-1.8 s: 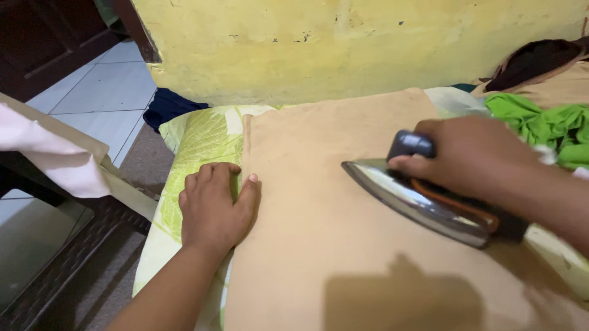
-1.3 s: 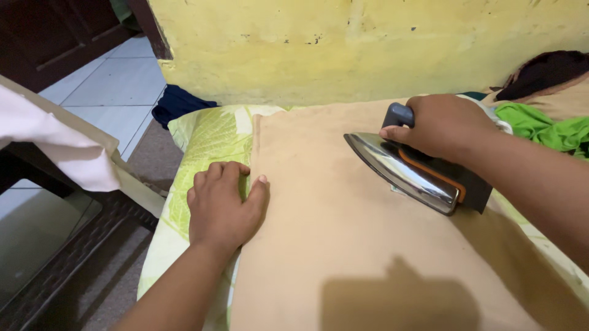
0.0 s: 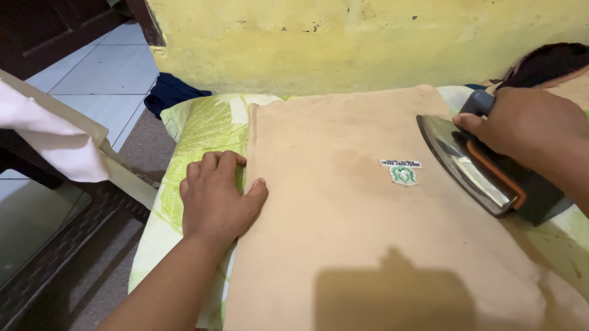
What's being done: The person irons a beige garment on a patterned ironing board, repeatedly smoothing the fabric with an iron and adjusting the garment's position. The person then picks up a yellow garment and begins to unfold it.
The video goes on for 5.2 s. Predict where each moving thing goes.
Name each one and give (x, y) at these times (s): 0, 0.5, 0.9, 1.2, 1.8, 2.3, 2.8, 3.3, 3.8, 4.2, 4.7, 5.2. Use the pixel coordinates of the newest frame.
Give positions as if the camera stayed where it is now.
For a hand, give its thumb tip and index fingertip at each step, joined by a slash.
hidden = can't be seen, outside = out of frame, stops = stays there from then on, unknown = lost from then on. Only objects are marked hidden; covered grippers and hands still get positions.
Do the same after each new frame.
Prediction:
clothes iron: (492, 165) (489, 174) (480, 180) (474, 175) (485, 148) (488, 143) (486, 160) (420, 166) (417, 172) (418, 165) (417, 176) (415, 175)
left hand: (261, 185)/(241, 164) (263, 185)/(241, 164) (264, 186)/(243, 164) (262, 186)/(242, 165) (263, 185)/(242, 164) (260, 185)/(241, 163) (259, 185)/(240, 164) (258, 184)/(242, 167) (253, 184)/(244, 184) (253, 182)/(243, 186) (253, 184)/(243, 187) (261, 179)/(236, 145)
right hand: (461, 122)/(507, 138) (461, 120)/(497, 147) (458, 124)/(491, 155) (452, 120)/(489, 128) (458, 108)/(500, 117) (458, 100)/(503, 108) (463, 117)/(496, 116) (384, 142)/(406, 113) (378, 158)/(393, 141) (379, 148)/(402, 126) (384, 169)/(400, 149) (380, 162)/(401, 144)

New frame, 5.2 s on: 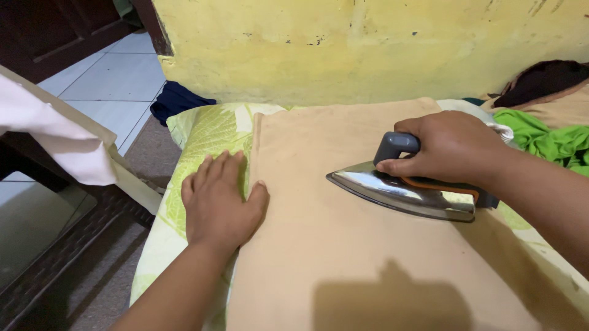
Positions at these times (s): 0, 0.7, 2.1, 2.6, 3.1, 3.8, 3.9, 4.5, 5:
clothes iron: (412, 184) (415, 178) (444, 187) (394, 178) (348, 177) (307, 190) (309, 202) (298, 179) (294, 146)
left hand: (262, 183)/(238, 150) (265, 193)/(246, 167) (261, 197)/(244, 169) (251, 201)/(243, 202) (203, 169)/(202, 162) (168, 171)/(174, 153) (162, 174)/(163, 152) (194, 172)/(168, 149) (257, 204)/(216, 153)
right hand: (379, 170)/(399, 153) (393, 172)/(405, 146) (417, 174)/(436, 152) (360, 165)/(381, 143) (311, 161)/(338, 137) (264, 176)/(288, 161) (271, 193)/(292, 174) (279, 174)/(293, 144) (262, 138)/(279, 103)

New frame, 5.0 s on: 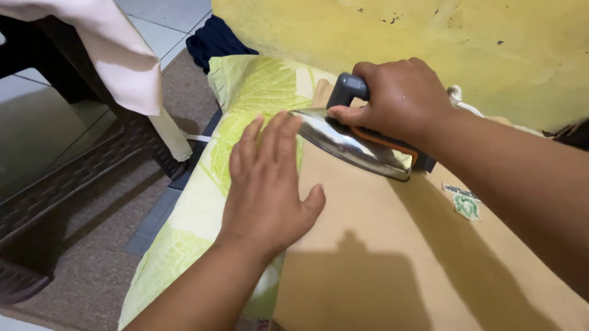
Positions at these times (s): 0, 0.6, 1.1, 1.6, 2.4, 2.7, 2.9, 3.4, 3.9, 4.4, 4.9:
clothes iron: (364, 136) (360, 112) (364, 106) (363, 107) (372, 150) (369, 160) (365, 158) (362, 125) (370, 134) (366, 170) (358, 136)
left hand: (316, 188)/(291, 118) (312, 191)/(312, 138) (310, 192)/(308, 146) (310, 192)/(305, 146) (309, 153)/(277, 105) (307, 150)/(262, 97) (309, 152)/(264, 98) (305, 148)/(263, 99) (291, 144)/(255, 100) (280, 143)/(247, 103) (282, 140)/(243, 99)
right hand: (335, 117)/(362, 84) (333, 86)/(366, 67) (336, 74)/(376, 71) (334, 77)/(372, 72) (333, 119)/(359, 111) (334, 138)/(352, 127) (338, 140)/(361, 116) (338, 87)/(372, 84) (348, 76)/(371, 103) (348, 109)/(368, 139) (339, 78)/(356, 105)

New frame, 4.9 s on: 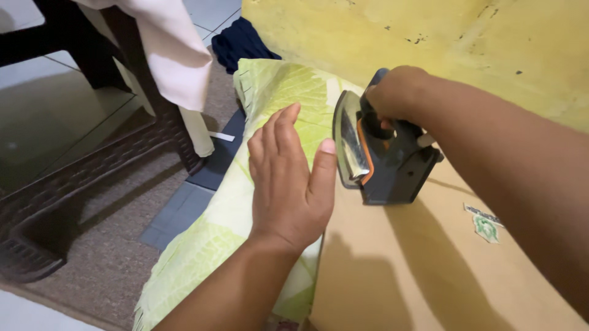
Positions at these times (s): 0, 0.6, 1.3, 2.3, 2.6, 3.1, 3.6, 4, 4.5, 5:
clothes iron: (383, 149) (382, 142) (400, 196) (449, 139) (491, 164) (519, 209) (484, 174) (451, 140) (474, 138) (524, 174)
left hand: (329, 147)/(293, 106) (330, 146)/(293, 106) (336, 150)/(301, 110) (345, 192)/(333, 141) (346, 192)/(334, 144) (345, 194)/(337, 142) (357, 192)/(343, 141) (361, 199)/(364, 152) (357, 197)/(358, 154) (355, 198)/(355, 155)
right hand: (369, 92)/(383, 120) (370, 91)/(388, 119) (380, 133)/(412, 172) (426, 113)/(443, 98) (471, 148)/(482, 142) (505, 198)/(510, 185) (449, 162)/(465, 148) (407, 125)/(436, 109) (439, 113)/(472, 104) (496, 138)/(515, 144)

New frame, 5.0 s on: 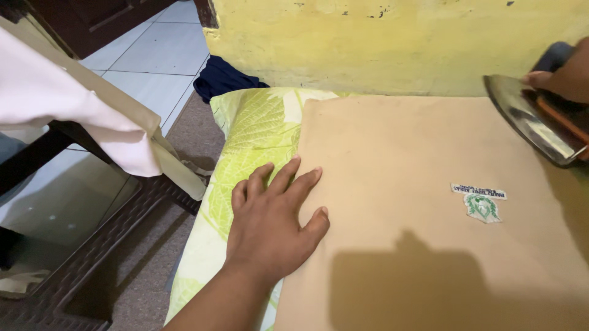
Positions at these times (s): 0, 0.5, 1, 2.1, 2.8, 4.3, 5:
clothes iron: (548, 115) (573, 161) (527, 165) outside outside stops
beige garment: (423, 217) (423, 217) (423, 217) (423, 217) (487, 181) (313, 84) (360, 180)
left hand: (322, 215)/(316, 168) (323, 217)/(318, 171) (325, 214)/(320, 166) (326, 217)/(308, 166) (394, 172)/(391, 180) outside (484, 255)/(467, 245)
right hand: (505, 82)/(533, 80) (548, 115)/outside (476, 136)/(510, 112) outside (380, 234)/(382, 201) outside (492, 173)/(491, 183)

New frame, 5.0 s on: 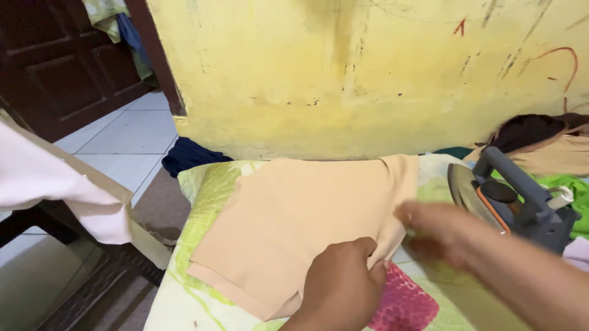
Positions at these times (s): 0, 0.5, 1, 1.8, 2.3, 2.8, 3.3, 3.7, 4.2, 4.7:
clothes iron: (514, 202) (514, 202) (514, 202) (514, 202) (514, 202) (498, 211) (489, 187) (448, 258) (463, 236) (478, 281)
beige garment: (299, 225) (316, 210) (306, 206) (369, 96) (368, 235) (363, 237) (366, 239) (359, 231) (360, 238) (349, 232)
left hand: (380, 269)/(372, 265) (332, 268)/(327, 240) (347, 250)/(314, 193) (240, 89)/(235, 92) (272, 295)/(281, 288) (275, 241)/(248, 215) (280, 227)/(262, 210) (276, 225)/(260, 208) (279, 242)/(268, 229) (274, 252)/(268, 247)
right hand: (399, 210)/(402, 218) (390, 203)/(385, 203) (377, 180)/(361, 188) outside/(484, 7) (489, 249)/(505, 244) (491, 176)/(517, 179) (484, 162)/(502, 157) (404, 257)/(419, 240) (420, 211)/(437, 199) (446, 281)/(461, 265)

